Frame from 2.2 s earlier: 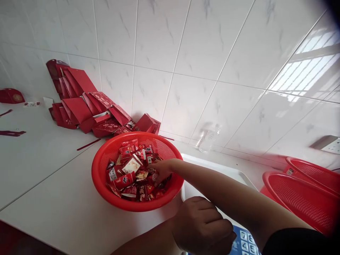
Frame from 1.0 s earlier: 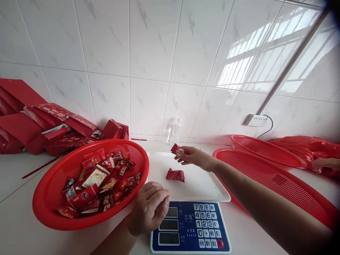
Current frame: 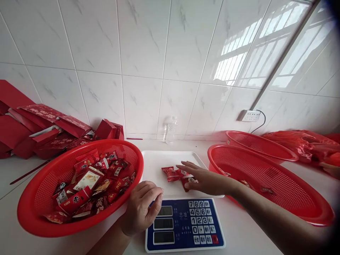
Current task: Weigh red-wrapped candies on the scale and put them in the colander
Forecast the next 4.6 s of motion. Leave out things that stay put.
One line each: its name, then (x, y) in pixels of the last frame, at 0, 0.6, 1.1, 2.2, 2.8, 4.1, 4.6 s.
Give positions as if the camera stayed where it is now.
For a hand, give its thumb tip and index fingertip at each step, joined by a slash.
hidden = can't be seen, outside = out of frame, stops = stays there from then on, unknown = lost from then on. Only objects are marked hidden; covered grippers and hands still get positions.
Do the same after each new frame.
handful of red candies: hidden hidden (114, 183) (146, 148) (147, 171) (146, 179) (148, 180)
small red and yellow candy: hidden hidden hidden hidden hidden (188, 165) (178, 180)
left hand: (159, 195)/(165, 195) (155, 195)/(161, 194) (150, 192)/(156, 192) (147, 177)/(150, 174) (149, 173)/(146, 159) (153, 175)/(148, 169) (151, 175)/(149, 168)
right hand: (184, 186)/(176, 166) (133, 170)/(131, 154) (124, 199)/(105, 182) (141, 140)/(141, 142) (147, 169)/(146, 171) (187, 166)/(186, 172) (189, 185)/(182, 178)

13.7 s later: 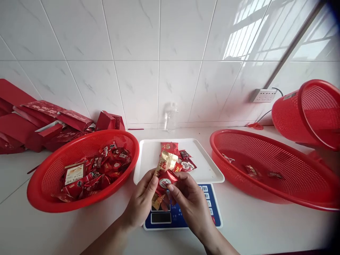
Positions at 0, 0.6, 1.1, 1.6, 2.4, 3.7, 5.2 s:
gold snack packet: (165, 167) (157, 167) (150, 166) (160, 172) (163, 173) (147, 171) (148, 171)
shiny red candy with round logo: (167, 181) (160, 185) (157, 181) (167, 194) (163, 194) (158, 182) (159, 183)
small bright red candy: hidden hidden hidden outside (174, 189) (153, 192) (153, 190)
left hand: (156, 176)/(165, 168) (155, 179)/(158, 175) (151, 176)/(155, 174) (161, 183)/(164, 177) (159, 182)/(164, 170) (154, 177)/(150, 175) (156, 178)/(151, 168)
right hand: (169, 183)/(171, 178) outside unknown

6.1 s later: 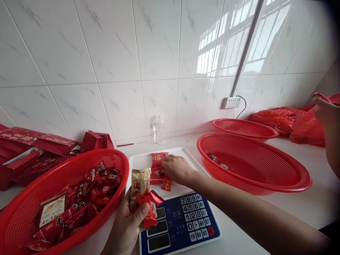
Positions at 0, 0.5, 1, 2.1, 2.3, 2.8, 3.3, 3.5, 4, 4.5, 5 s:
large square red snack packet: (159, 159) (171, 145) hidden hidden (225, 167) stops
gold snack packet: (140, 191) (140, 191) (140, 191) (140, 192) (142, 194) (140, 191) (139, 192) (142, 191) (137, 193) (150, 198) (151, 206)
shiny red candy with round logo: (154, 203) (153, 202) (153, 202) (152, 205) (153, 207) (151, 202) (143, 203) (147, 195) (160, 169) (157, 169) (157, 169)
small bright red candy: (147, 212) (147, 212) (147, 211) (146, 213) (148, 215) (146, 211) (145, 206) (155, 191) (172, 166) (170, 169) (166, 175)
left hand: (151, 199)/(147, 189) (149, 199)/(146, 189) (149, 200)/(144, 187) (148, 203)/(147, 193) (150, 206)/(152, 199) (149, 202)/(149, 192) (137, 198)/(144, 184) (137, 193)/(144, 179) (131, 188)/(132, 179) (145, 194)/(137, 180) (139, 195)/(146, 182)
right hand: (162, 169)/(164, 171) (184, 142)/(183, 145) (206, 154)/(203, 152) (181, 145)/(185, 146) (205, 145)/(211, 150) (168, 187)/(166, 180) (145, 211)/(153, 198) (152, 197)/(156, 189) (170, 166)/(168, 158) (163, 173)/(158, 168) (149, 209)/(145, 204)

